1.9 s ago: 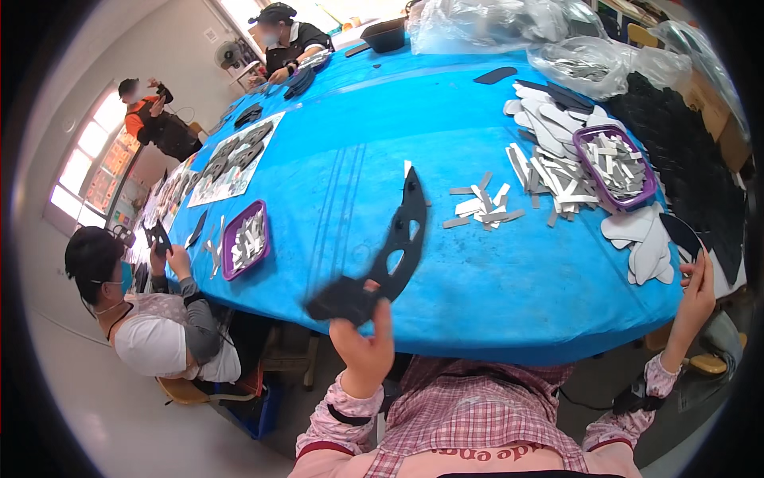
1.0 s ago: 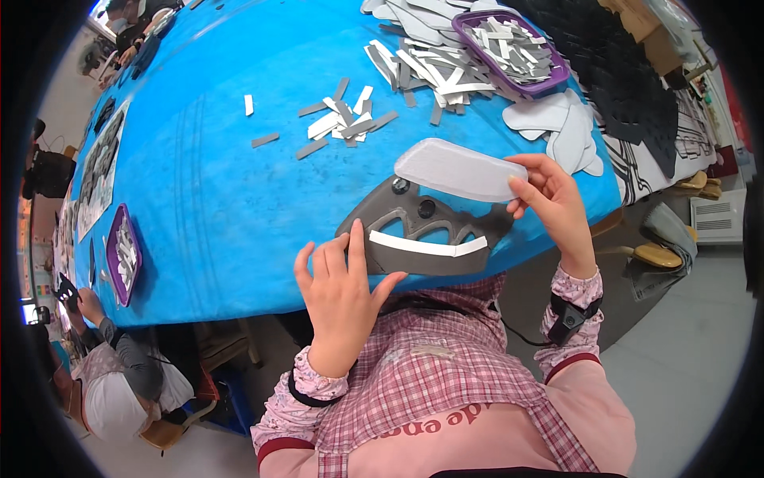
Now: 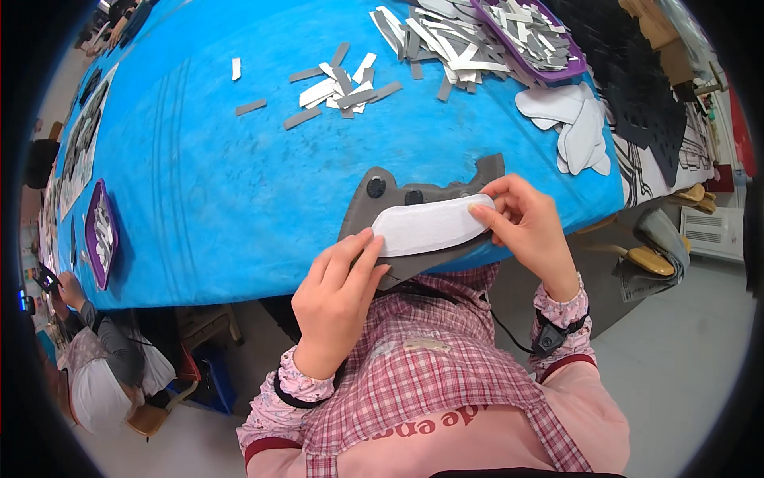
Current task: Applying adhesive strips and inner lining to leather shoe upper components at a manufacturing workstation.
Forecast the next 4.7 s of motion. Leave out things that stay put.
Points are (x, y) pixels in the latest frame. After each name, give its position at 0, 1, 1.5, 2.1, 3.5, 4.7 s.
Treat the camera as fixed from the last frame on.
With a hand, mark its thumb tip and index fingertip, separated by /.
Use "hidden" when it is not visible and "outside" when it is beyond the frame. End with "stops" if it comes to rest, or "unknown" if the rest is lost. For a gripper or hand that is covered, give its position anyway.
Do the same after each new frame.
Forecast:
left hand: (378, 268)/(376, 236) (373, 274)/(370, 264) (375, 273)/(373, 255) (369, 277)/(367, 254) (369, 274)/(371, 252) (399, 261)/(409, 220)
right hand: (478, 208)/(485, 198) (480, 206)/(493, 200) (482, 205)/(491, 197) (476, 209)/(489, 197) (467, 241)/(485, 205) (445, 261)/(446, 207)

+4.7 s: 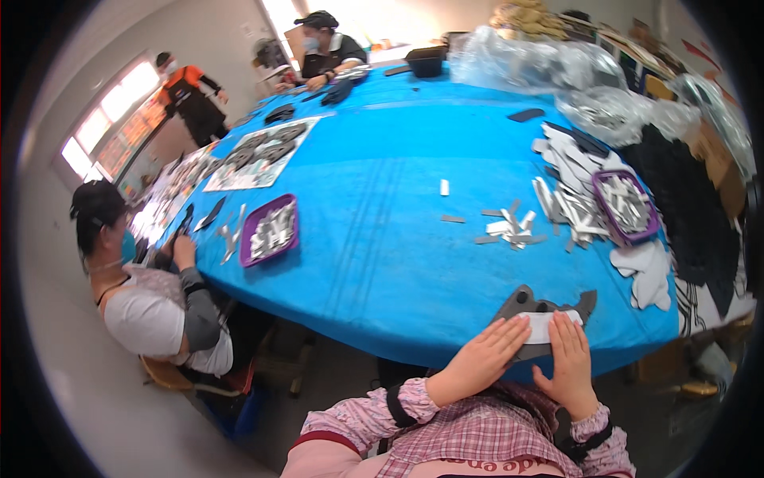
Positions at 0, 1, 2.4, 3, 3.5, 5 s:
black leather shoe upper: (537, 323) (537, 323) (586, 313) (529, 329) (513, 338) (523, 346)
white curved lining piece: (543, 326) (543, 326) hidden hidden hidden (521, 346)
left hand: (509, 358)/(527, 326) (498, 342)/(519, 317) (493, 338)/(492, 303) (471, 343)/(469, 325) (466, 350)/(462, 335) (467, 351)/(479, 338)
right hand: (539, 368)/(553, 322) (546, 349)/(563, 312) (590, 329)/(583, 313) (545, 332)/(534, 324) (542, 344)/(521, 342) (506, 377)/(500, 355)

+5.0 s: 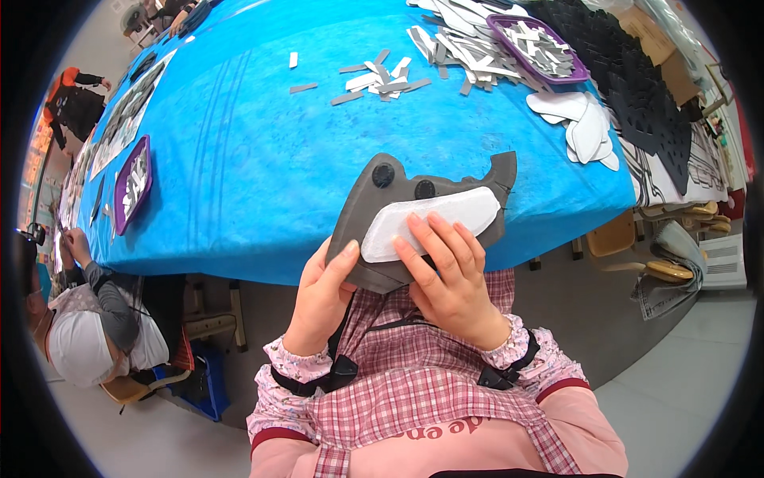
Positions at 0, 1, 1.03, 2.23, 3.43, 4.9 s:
black leather shoe upper: (415, 220) (252, 233) (245, 229) (236, 186) (224, 264) hidden
white curved lining piece: (430, 223) (404, 168) (403, 167) (407, 175) hidden hidden
left hand: (350, 243)/(367, 223) (378, 179)/(365, 154) (371, 173)/(357, 147) (356, 176)/(344, 139) (355, 161)/(324, 119) (344, 167)/(323, 131)
right hand: (420, 268)/(398, 240) (414, 206)/(416, 150) (412, 207)/(414, 150) (350, 224)/(326, 189) (169, 187)/(97, 161) unknown

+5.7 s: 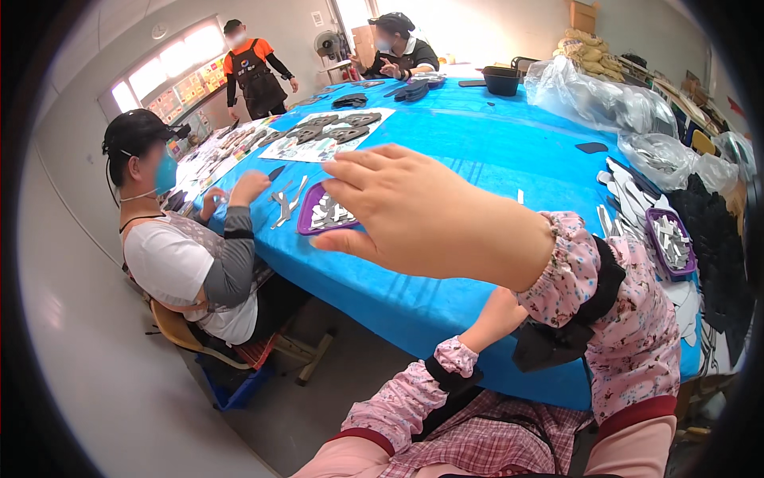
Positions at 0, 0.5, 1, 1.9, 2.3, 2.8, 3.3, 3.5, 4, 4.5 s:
left hand: (533, 301)/(535, 282) (540, 291)/(542, 269) (535, 309)/(536, 288) (538, 300)/(538, 279) (532, 310)/(533, 290) (536, 305)/(536, 284) (526, 311)/(527, 301) (529, 310)/(530, 291) (537, 303)/(540, 281) (543, 304)/(543, 277)
right hand: (320, 239)/(350, 188) (374, 280)/(402, 250) (308, 266)/(316, 213) (313, 268)/(319, 214) (370, 306)/(370, 268) (398, 318)/(413, 288) (321, 114)/(290, 54) (382, 262)/(386, 235) (407, 266)/(398, 222) (491, 444)/(464, 452)

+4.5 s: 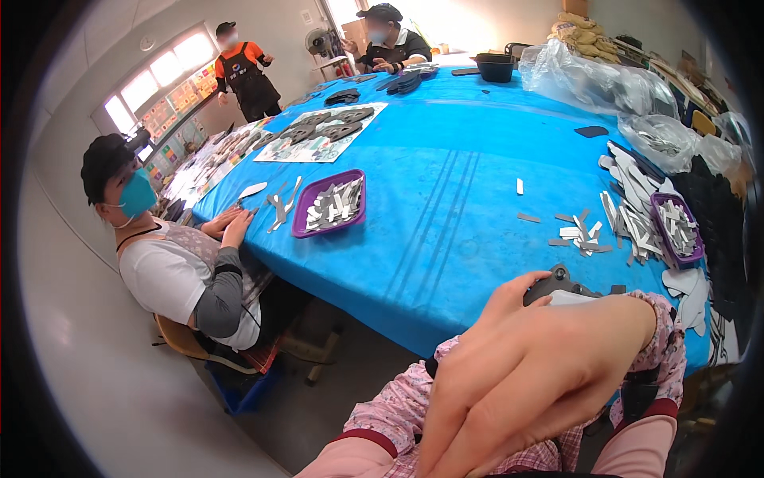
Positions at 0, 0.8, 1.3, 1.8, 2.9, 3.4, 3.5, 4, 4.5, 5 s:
right hand: (477, 471)/outside (588, 427)/(567, 429) (596, 459)/(604, 456) outside (259, 176)/(255, 123) outside outside (660, 148)/(645, 98) (559, 352)/(581, 299) (555, 354)/(577, 301)

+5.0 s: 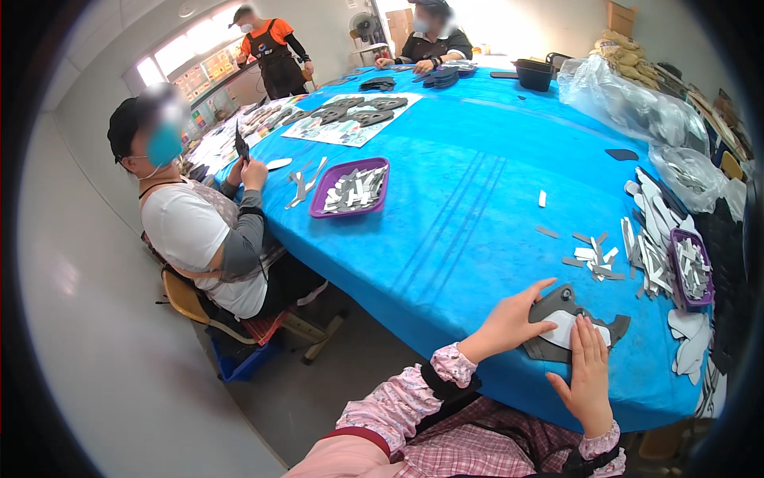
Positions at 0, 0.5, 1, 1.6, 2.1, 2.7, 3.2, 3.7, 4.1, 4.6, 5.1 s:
black leather shoe upper: (567, 327) (600, 353) (613, 368) (618, 361) (612, 330) (611, 335) (636, 314) (608, 348) (608, 359) (621, 351) (728, 335)
white curved lining piece: (571, 331) (598, 361) (608, 375) (613, 370) (612, 334) (610, 341) hidden hidden hidden hidden hidden
left hand: (552, 322)/(550, 274) (554, 338)/(552, 313) (573, 356)/(562, 353) (586, 347)/(579, 334) (566, 321)/(561, 309) (554, 336)/(552, 317) (580, 427)/(588, 333) (552, 332)/(565, 338) (559, 350)/(562, 347) (556, 341)/(561, 335) (511, 290)/(517, 292)
right hand: (548, 372)/(579, 323) (625, 399)/(619, 355) (639, 374)/(630, 370) (634, 368)/(631, 358) (640, 331)/(629, 321) (633, 348)/(626, 333) (595, 370)/(622, 336) (665, 371)/(666, 353) (644, 369)/(642, 358) (640, 371)/(634, 352) unknown

